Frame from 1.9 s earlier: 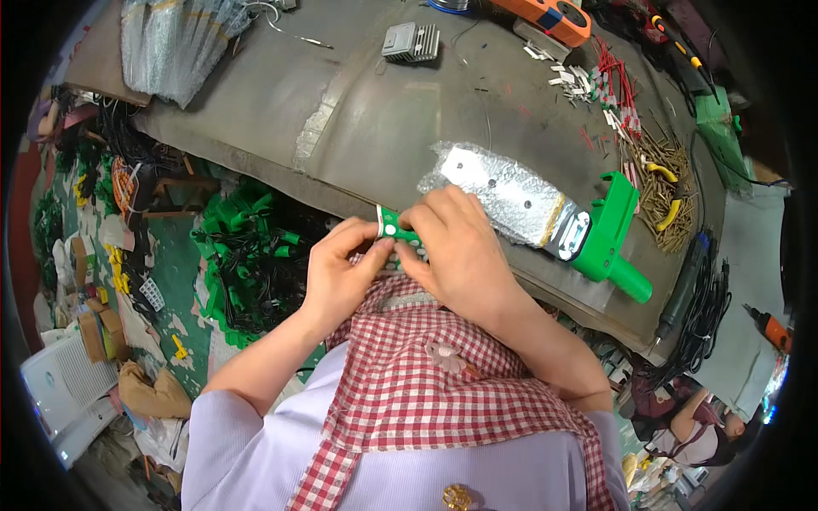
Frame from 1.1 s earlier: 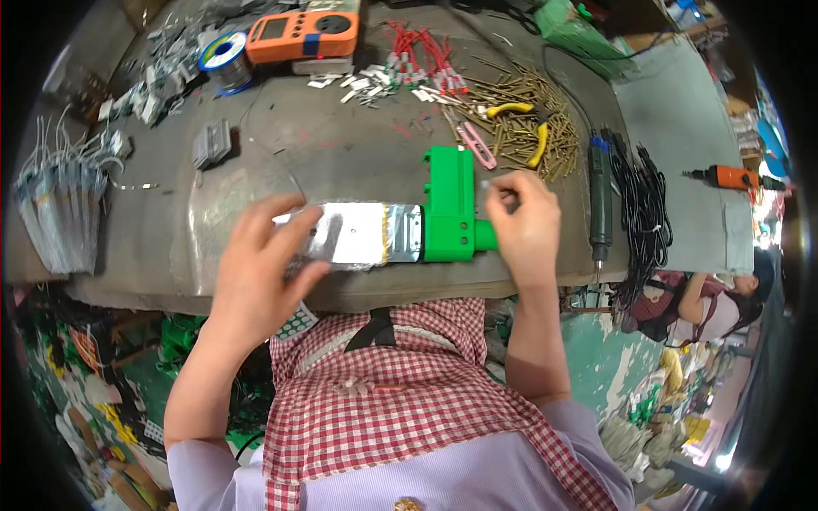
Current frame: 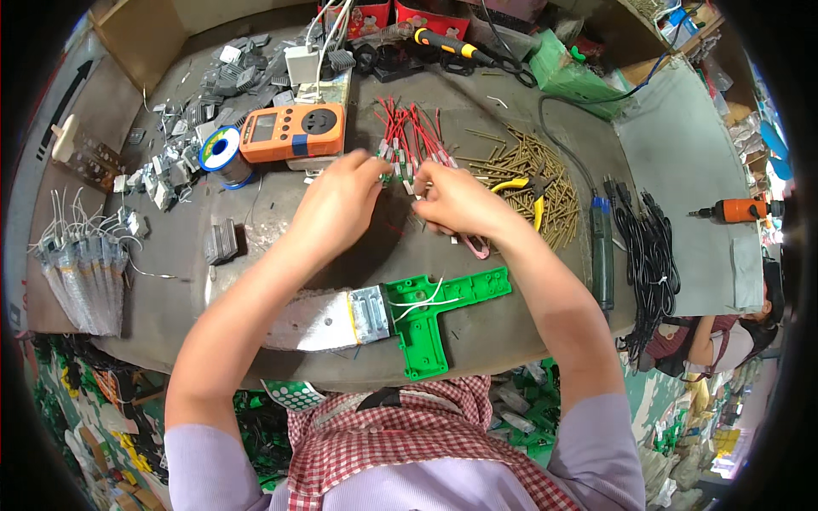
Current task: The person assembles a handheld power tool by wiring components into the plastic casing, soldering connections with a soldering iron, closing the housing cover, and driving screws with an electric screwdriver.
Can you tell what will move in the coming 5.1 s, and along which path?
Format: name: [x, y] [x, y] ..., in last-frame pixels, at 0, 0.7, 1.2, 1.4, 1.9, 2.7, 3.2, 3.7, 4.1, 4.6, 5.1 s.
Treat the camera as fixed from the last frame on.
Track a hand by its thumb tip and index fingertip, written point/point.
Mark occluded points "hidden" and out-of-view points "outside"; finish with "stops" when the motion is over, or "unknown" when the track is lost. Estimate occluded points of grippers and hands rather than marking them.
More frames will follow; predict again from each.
green plastic tool casing with bubble-wrapped metal plate: [381, 312] [381, 312] [381, 312] [381, 312] [395, 314] [390, 318] [399, 317] [391, 327] [391, 334] [392, 336] [389, 341]
indicator light with red wires: [417, 179] [374, 174] [410, 391] [510, 264] [485, 277] [442, 298] [479, 295] [459, 302] [439, 293] [449, 286] [402, 362]
left hand: [378, 183]/[382, 168] [370, 230]/[360, 213] [357, 425]/[346, 414] [316, 442]/[309, 430] [396, 290]/[395, 285] [398, 288]/[396, 283] [398, 288]/[394, 281] [399, 292]/[393, 284] [402, 294]/[394, 286] [409, 306]/[398, 287] [376, 376]/[389, 309]
right hand: [420, 205]/[421, 194] [383, 212]/[384, 222] [463, 380]/[462, 369] [501, 298]/[494, 298] [457, 289]/[454, 276] [484, 266]/[464, 263] [466, 304]/[474, 292] [447, 308]/[449, 296] [441, 308]/[439, 298] [447, 307]/[445, 299] [480, 344]/[483, 331]

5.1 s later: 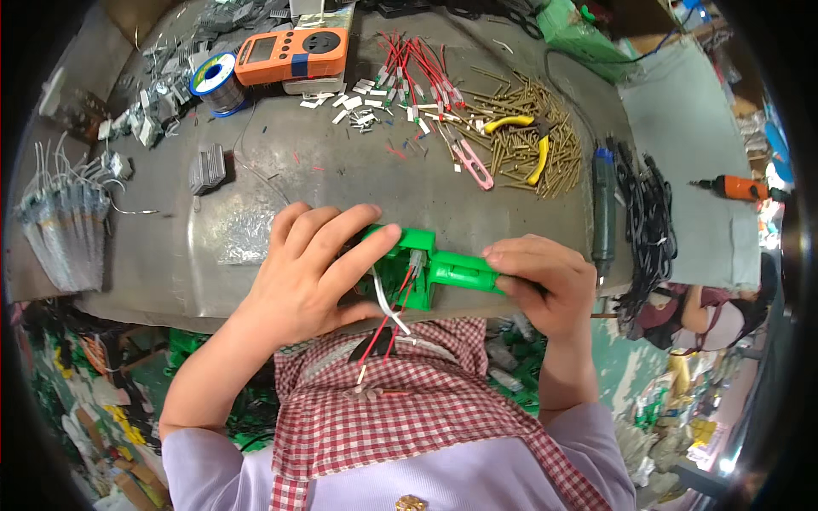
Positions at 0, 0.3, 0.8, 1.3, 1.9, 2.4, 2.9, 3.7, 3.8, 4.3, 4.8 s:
green plastic tool casing with bubble-wrapped metal plate: [390, 262] [408, 274] [420, 260] [396, 254] [400, 257] [389, 261] [400, 271] [404, 261] [400, 247] [408, 248] [392, 230]
indicator light with red wires: [401, 291] [345, 327] [341, 309] [395, 235] [395, 236] [397, 253] [403, 247] [400, 239] [395, 221] [396, 219] [388, 233]
left hand: [371, 311]/[389, 227] [408, 306]/[397, 236] [401, 280]/[404, 228] [381, 224]/[382, 214] [388, 237]/[393, 217] [391, 307]/[373, 277] [389, 255]/[395, 240] [385, 245]/[394, 236] [383, 231]/[386, 220] [388, 246]/[391, 225] [398, 316]/[410, 303]
right hand: [488, 273]/[492, 256] [466, 315]/[480, 294] [465, 285]/[480, 271] [473, 226]/[480, 215] [429, 241]/[432, 232] [446, 250]/[440, 238] [427, 262]/[421, 253] [416, 257]/[415, 247] [420, 245]/[419, 233] [418, 226]/[420, 217] [409, 252]/[401, 228]

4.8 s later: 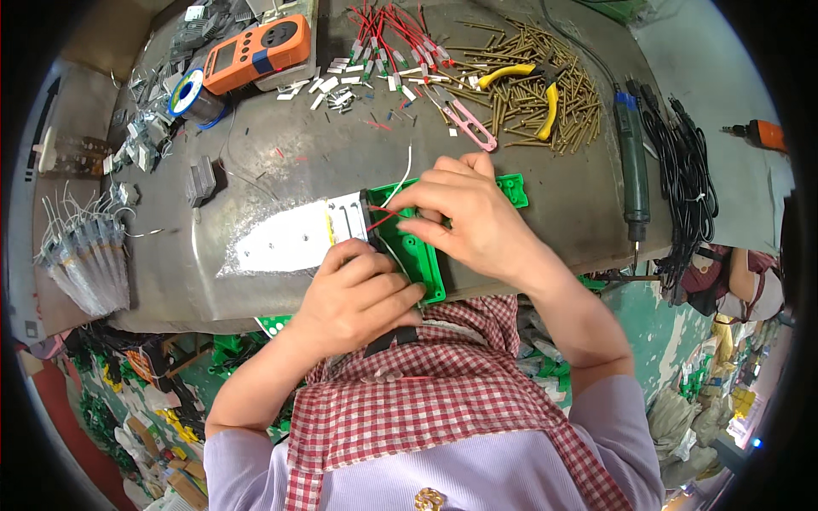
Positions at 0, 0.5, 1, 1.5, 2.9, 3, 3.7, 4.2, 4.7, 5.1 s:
indicator light with red wires: [385, 217] [400, 199] [384, 193] [373, 184] [364, 185] [364, 185] [353, 191] [353, 193] [357, 193] [349, 199]
left hand: [405, 303]/[414, 290] [397, 187]/[399, 177] [359, 173]/[369, 166] [368, 177]/[368, 171] [330, 198]/[344, 178] [331, 195]/[343, 177] [340, 205]/[332, 203] [334, 198]/[325, 193] [337, 196]/[331, 191] [315, 106]/[306, 104]
right hand: [409, 235]/[395, 210] [422, 187]/[437, 185] [403, 215]/[401, 183] [385, 197]/[393, 197] [373, 197]/[374, 189] [373, 196]/[376, 186] [366, 200]/[372, 188] [364, 204]/[372, 194] [364, 201]/[374, 192] [368, 209]/[371, 198]

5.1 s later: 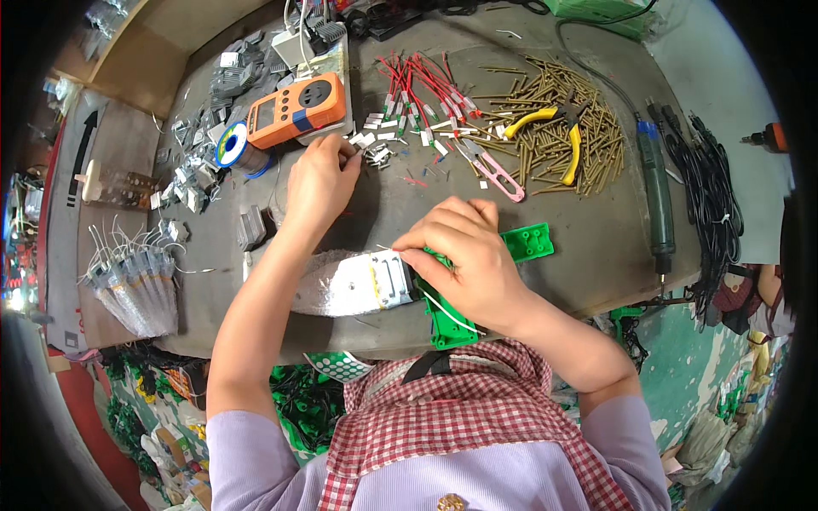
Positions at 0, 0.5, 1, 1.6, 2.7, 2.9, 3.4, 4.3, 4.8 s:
green plastic tool casing with bubble-wrapped metal plate: [409, 275] [409, 275] [409, 275] [409, 275] [402, 281] [420, 290] stops
indicator light with red wires: [392, 249] [396, 240] [395, 247] [398, 248] [439, 280] stops
bundled black power cord: hidden hidden hidden hidden [717, 163] [735, 159] [641, 169] [640, 179] [642, 176]
small white insulating sleeve: [357, 152] [362, 239] [374, 246] hidden [412, 261] stops
left hand: [357, 157]/[348, 154] [360, 243]/[361, 229] [375, 254]/[376, 239] [376, 255]/[379, 244] [379, 316]/[352, 245] [469, 348]/[460, 252] [488, 313]/[519, 292] [425, 163]/[426, 149] [451, 204]/[438, 190]
right hand: [410, 259]/[413, 250] [414, 250]/[418, 241] [411, 254]/[416, 245] [405, 265]/[410, 247] [731, 175]/[720, 180] [754, 163]/[735, 164] [636, 193]/[660, 157] [497, 189]/[495, 187] [483, 212]/[489, 204]

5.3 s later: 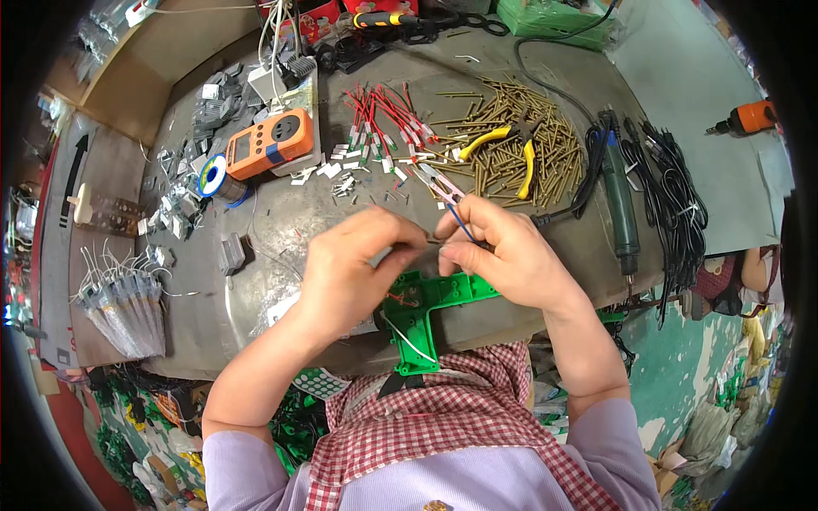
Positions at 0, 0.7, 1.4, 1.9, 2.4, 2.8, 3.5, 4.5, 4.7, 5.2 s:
bundled black power cord: [589, 179] [589, 188] [572, 190] [548, 194] [547, 201] [552, 198] [553, 201] [541, 202] [538, 201] [535, 199]
small white insulating sleeve: [400, 233] [420, 248] hidden hidden hidden hidden hidden hidden hidden hidden
left hand: [413, 255]/[417, 244] [398, 249]/[394, 242] [394, 334]/[396, 319] [374, 280]/[378, 269] [391, 288]/[382, 262] [401, 288]/[386, 254] [392, 281]/[392, 266] [392, 280]/[382, 278] [389, 272]/[382, 268] [389, 274]/[377, 262]
right hand: [439, 251]/[445, 226] [446, 250]/[448, 236] [414, 265]/[423, 260] [394, 294]/[409, 284] [415, 284]/[404, 266] [425, 281]/[413, 264] [419, 275]/[415, 267] [413, 277]/[410, 260] [411, 282]/[411, 265] [403, 255]/[405, 240]

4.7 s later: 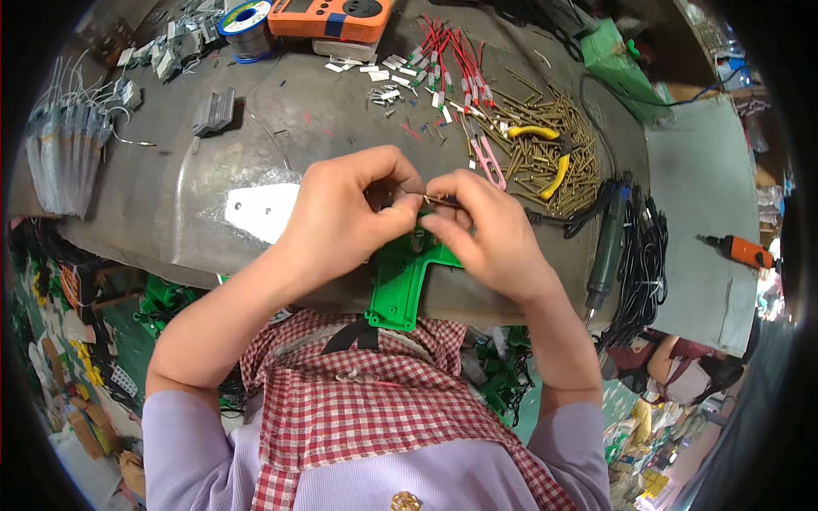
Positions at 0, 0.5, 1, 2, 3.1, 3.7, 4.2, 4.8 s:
bundled black power cord: [591, 210] [593, 207] [596, 208] [604, 219] [606, 220] [610, 221] [608, 216] [604, 216]
left hand: [411, 204]/[404, 196] [405, 206]/[403, 187] [408, 207]/[411, 184] [435, 176]/[431, 170] [445, 180]/[434, 157] [427, 185]/[419, 177] [432, 158]/[430, 151] [410, 116]/[413, 109]
right hand: [424, 225]/[433, 207] [433, 193]/[441, 179] [436, 191]/[430, 181] [436, 197]/[431, 196] [448, 200]/[449, 197] [453, 194]/[463, 188] [441, 196]/[460, 196] [437, 195]/[449, 193]

